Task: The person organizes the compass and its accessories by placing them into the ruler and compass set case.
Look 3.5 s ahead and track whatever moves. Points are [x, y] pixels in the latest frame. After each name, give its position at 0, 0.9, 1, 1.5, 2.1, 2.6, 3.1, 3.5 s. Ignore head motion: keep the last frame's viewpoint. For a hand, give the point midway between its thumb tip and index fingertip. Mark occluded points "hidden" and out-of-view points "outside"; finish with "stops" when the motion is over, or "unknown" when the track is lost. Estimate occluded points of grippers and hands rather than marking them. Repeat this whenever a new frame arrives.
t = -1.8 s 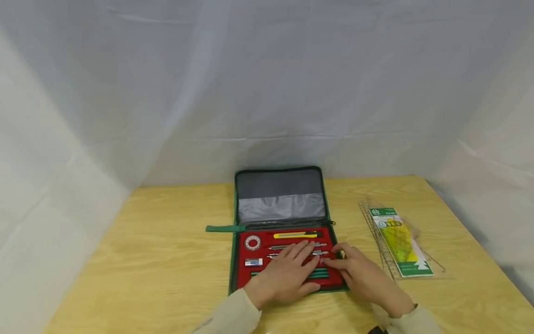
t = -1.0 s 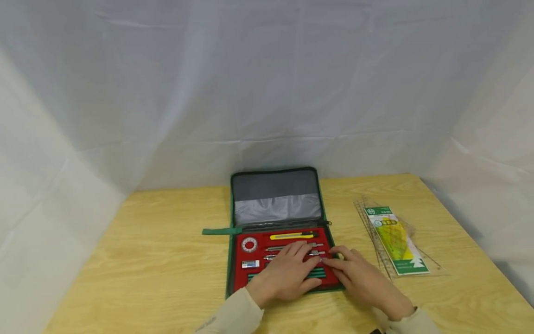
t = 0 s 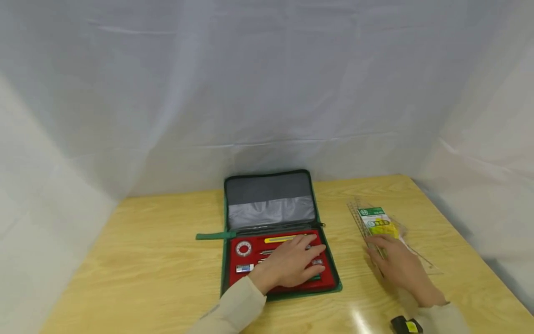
clear plastic drawing template: [390, 233] [390, 233] [390, 233] [390, 233] [391, 235] [394, 235] [385, 234] [364, 234]
left hand: [316, 254] [323, 254] [323, 254] [320, 256] [316, 255] [312, 255] [301, 246] [280, 230]
right hand: [354, 242] [379, 237] [380, 238] [385, 234] [386, 234] [397, 232] [389, 223] [371, 217]

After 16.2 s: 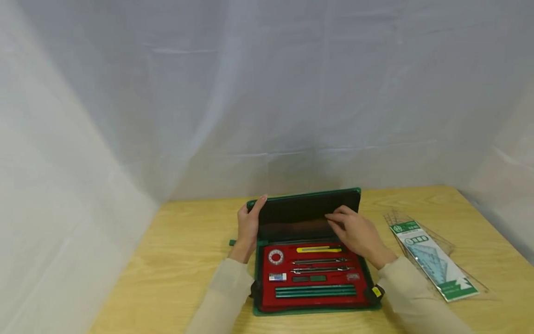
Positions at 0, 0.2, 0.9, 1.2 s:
right hand: [318, 219] [320, 220] [317, 225] [336, 226]

